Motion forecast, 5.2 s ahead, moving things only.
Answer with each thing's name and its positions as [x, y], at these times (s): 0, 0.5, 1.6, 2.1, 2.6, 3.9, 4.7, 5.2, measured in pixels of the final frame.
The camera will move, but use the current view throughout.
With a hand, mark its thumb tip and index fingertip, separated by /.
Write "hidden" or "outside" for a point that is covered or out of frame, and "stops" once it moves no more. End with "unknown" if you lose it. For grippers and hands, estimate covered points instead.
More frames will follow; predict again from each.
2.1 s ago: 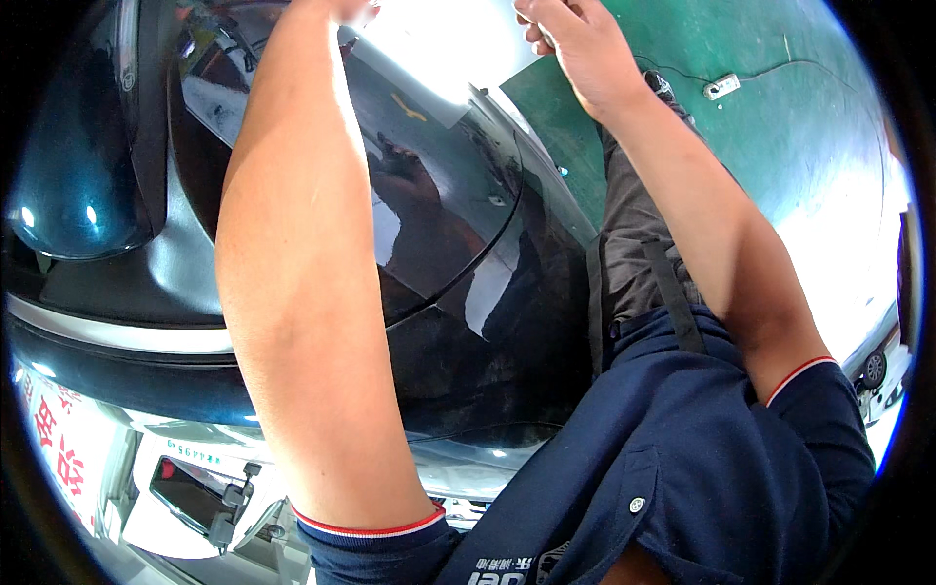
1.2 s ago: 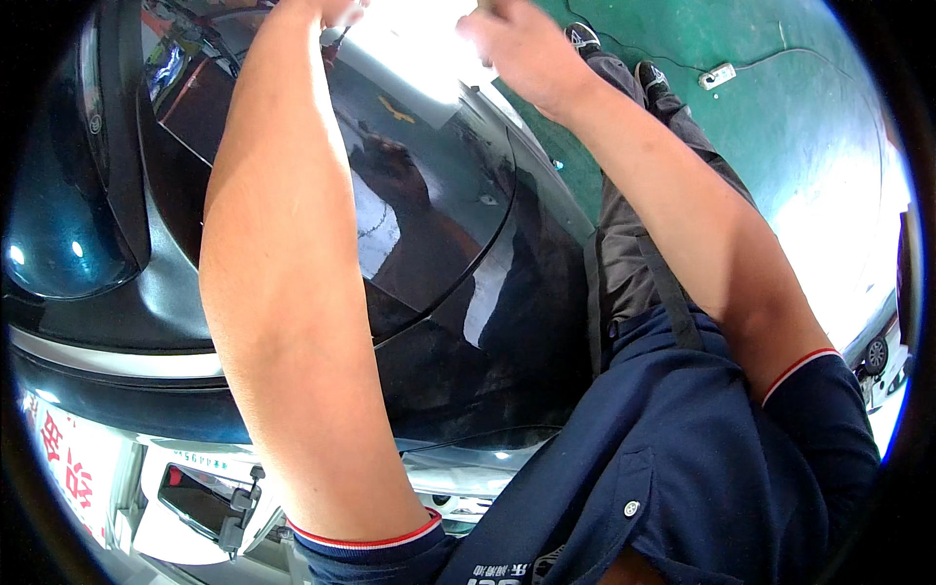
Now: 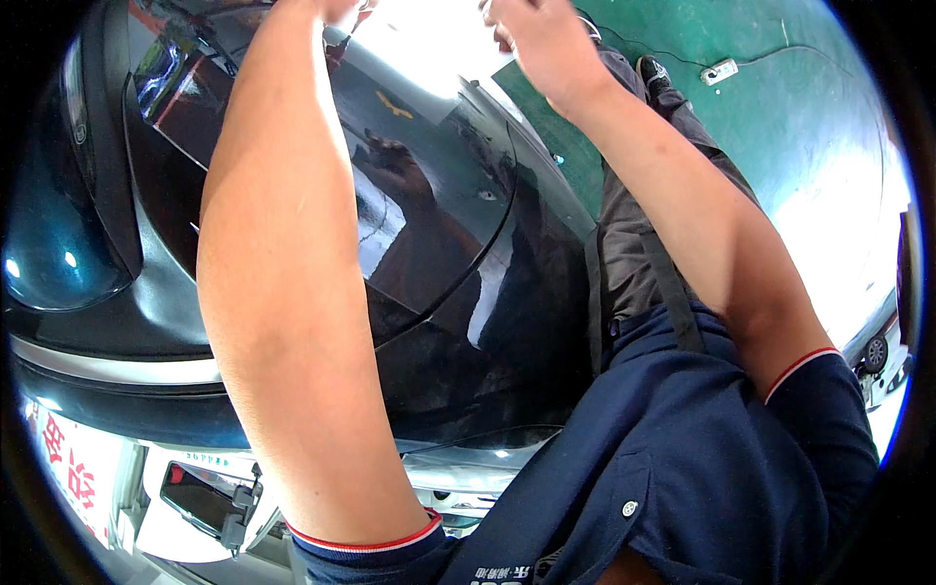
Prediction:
wooden-handled tapping hammer: [494, 15] [487, 10] hidden [491, 9] outside outside outside outside
orange and black tap-down punch: [355, 15] [351, 13] outside [352, 5] outside outside outside outside
left hand: [363, 0]/outside [355, 3]/outside outside outside outside outside outside outside
right hand: [485, 15]/[491, 12] [477, 18]/[477, 18] outside/[489, 4] [464, 11]/[461, 19] [523, 3]/[519, 5] outside outside outside

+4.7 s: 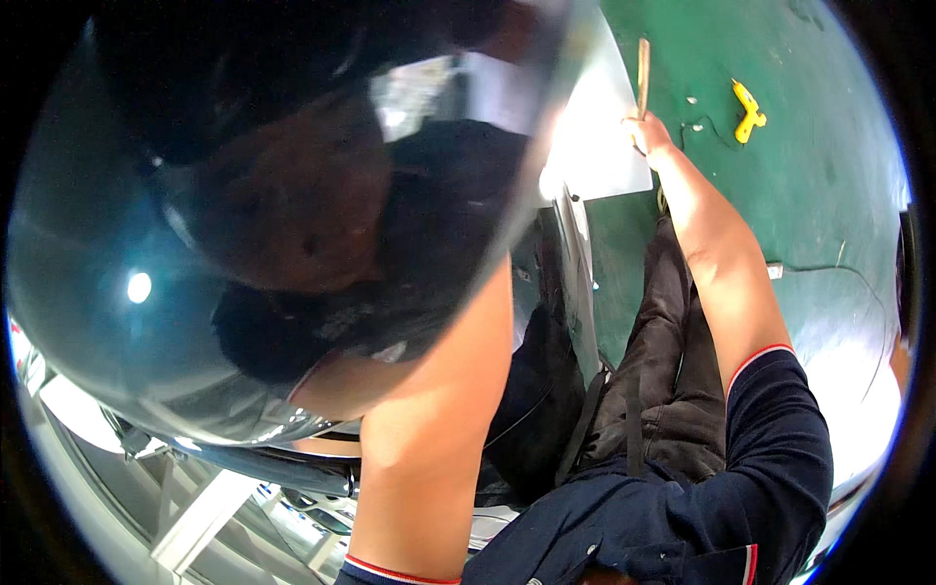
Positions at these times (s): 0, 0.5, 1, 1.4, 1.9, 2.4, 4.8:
wooden-handled tapping hammer: [642, 88] [657, 91] [734, 265] [690, 244] [667, 294] hidden [643, 261]
orange and black tap-down punch: outside outside [560, 80] [529, 98] hidden hidden [506, 135]
left hand: outside outside [558, 75]/[553, 73] [542, 100]/[543, 90] [544, 110]/[549, 98] [526, 109]/[530, 94] [536, 129]/[539, 106]
right hand: [621, 119]/[622, 123] [640, 120]/[642, 112] [716, 267]/[707, 277] [687, 268]/[675, 259] [688, 263]/[681, 241] [666, 258]/[660, 252] [660, 243]/[644, 244]

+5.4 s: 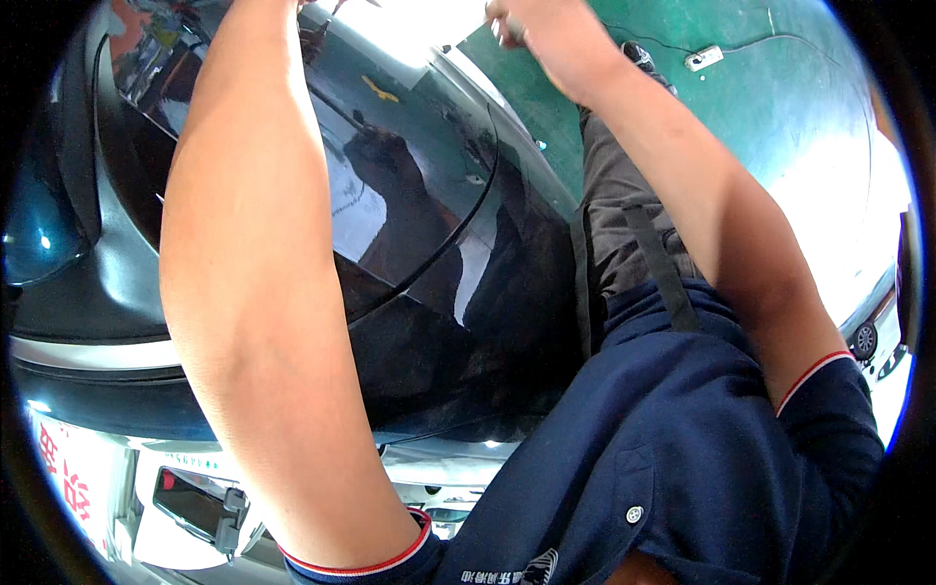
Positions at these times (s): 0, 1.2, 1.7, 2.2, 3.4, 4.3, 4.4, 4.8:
wooden-handled tapping hammer: hidden [461, 26] [464, 19] [465, 13] [832, 203] hidden hidden hidden
right hand: outside [468, 1]/[468, 3] outside/[467, 9] [461, 5]/[465, 26] [817, 208]/[817, 220] unknown

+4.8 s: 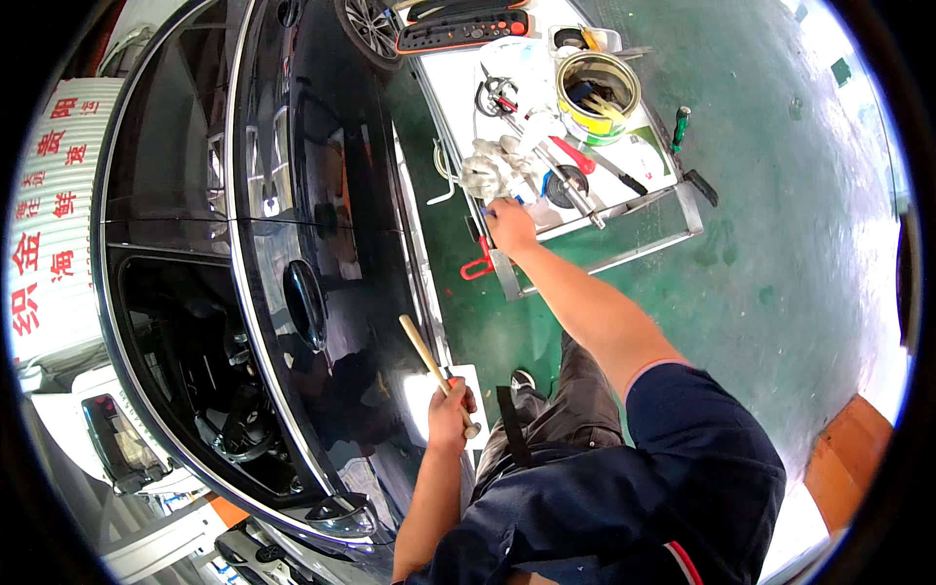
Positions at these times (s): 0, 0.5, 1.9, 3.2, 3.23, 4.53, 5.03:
wooden-handled tapping hammer: [434, 369] [462, 197] [510, 233] hidden hidden hidden hidden
yellow hot glue gun: [607, 365] [607, 365] [607, 365] [607, 365] [607, 365] [527, 460] [505, 519]
left hand: [459, 383]/[462, 386] [486, 229]/[480, 229] [497, 456]/[489, 444] [507, 481]/[508, 478] [507, 480]/[509, 478] [521, 464]/[525, 463] [526, 521]/[522, 507]
right hand: [487, 219]/[487, 212] [620, 356]/[616, 360] [559, 508]/[559, 508] [591, 383]/[594, 384] [589, 387]/[592, 388] [525, 490]/[529, 484] [508, 541]/[511, 538]

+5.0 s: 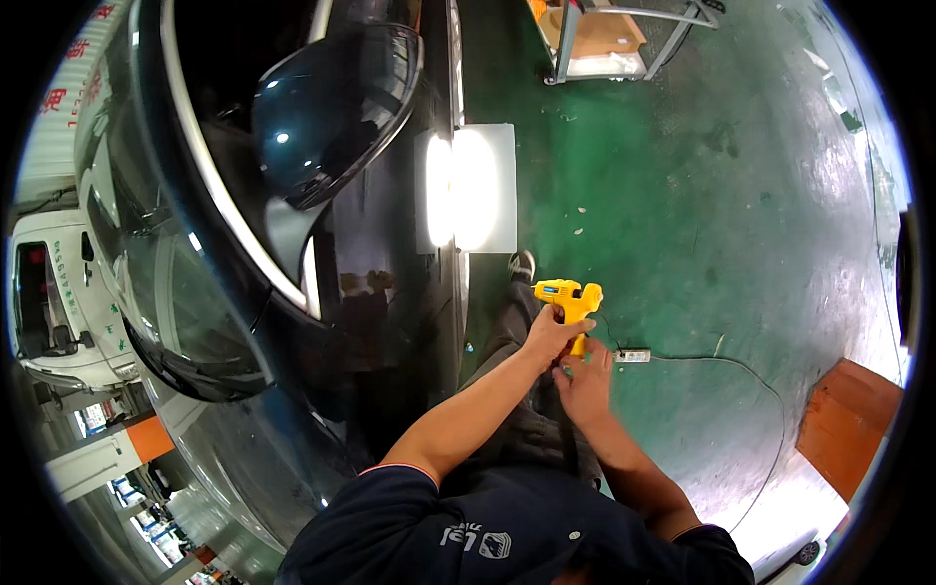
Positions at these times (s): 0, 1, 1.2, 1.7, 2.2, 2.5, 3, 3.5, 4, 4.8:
yellow hot glue gun: [570, 300] [453, 338] [439, 333] [441, 336] [445, 353] [461, 366] stops
small purple glue tab: hidden [548, 345] [542, 322] [525, 306] [532, 307] [548, 309] [550, 312] [553, 313] stops
left hand: [592, 325]/[578, 313] [474, 366]/[485, 342] [462, 357]/[476, 335] [464, 355]/[471, 342] [464, 366]/[469, 361] [471, 378]/[477, 375] stops
right hand: [559, 374]/[567, 362] [558, 356]/[558, 342] [553, 334]/[552, 322] [539, 314]/[536, 303] [543, 318]/[540, 304] [554, 321]/[551, 306] [555, 325]/[551, 310] [560, 324]/[554, 310] [564, 321]/[558, 307] [568, 317]/[557, 307]

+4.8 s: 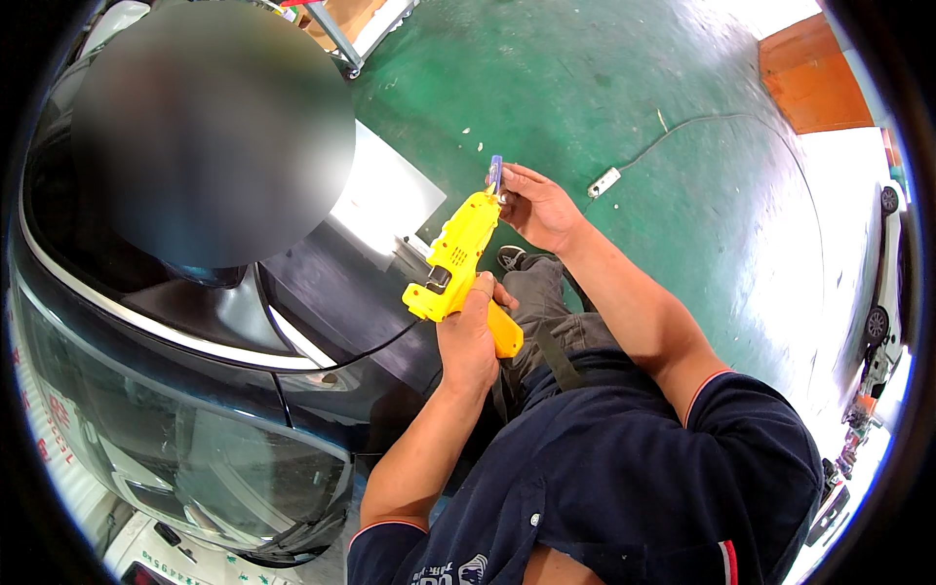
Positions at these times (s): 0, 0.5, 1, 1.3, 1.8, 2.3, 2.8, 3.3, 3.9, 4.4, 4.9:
yellow hot glue gun: [458, 259] [461, 272] [481, 301] [477, 301] [479, 300] [477, 296] [476, 294] [474, 293] [471, 292] [466, 292] [463, 279]
small purple glue tab: [496, 173] [480, 137] [360, 196] [346, 210] [342, 214] [338, 216] stops
left hand: [486, 277]/[493, 277] [492, 282]/[495, 279] [507, 297]/[501, 294] [504, 298]/[503, 299] [505, 296]/[503, 301] [506, 295]/[505, 295] [503, 292]/[502, 293] [503, 291]/[503, 292] [499, 289]/[499, 289] [494, 289]/[489, 288] [494, 289]/[475, 286]
right hand: [509, 170]/[494, 173] [491, 135]/[481, 138] [366, 195]/[363, 198] [348, 207]/[351, 214] [340, 211]/[345, 212] [343, 216]/[345, 212] [341, 213]/[344, 213] [338, 213]/[343, 211] [338, 214]/[341, 209] [428, 170]/[424, 173] [518, 348]/[501, 320]

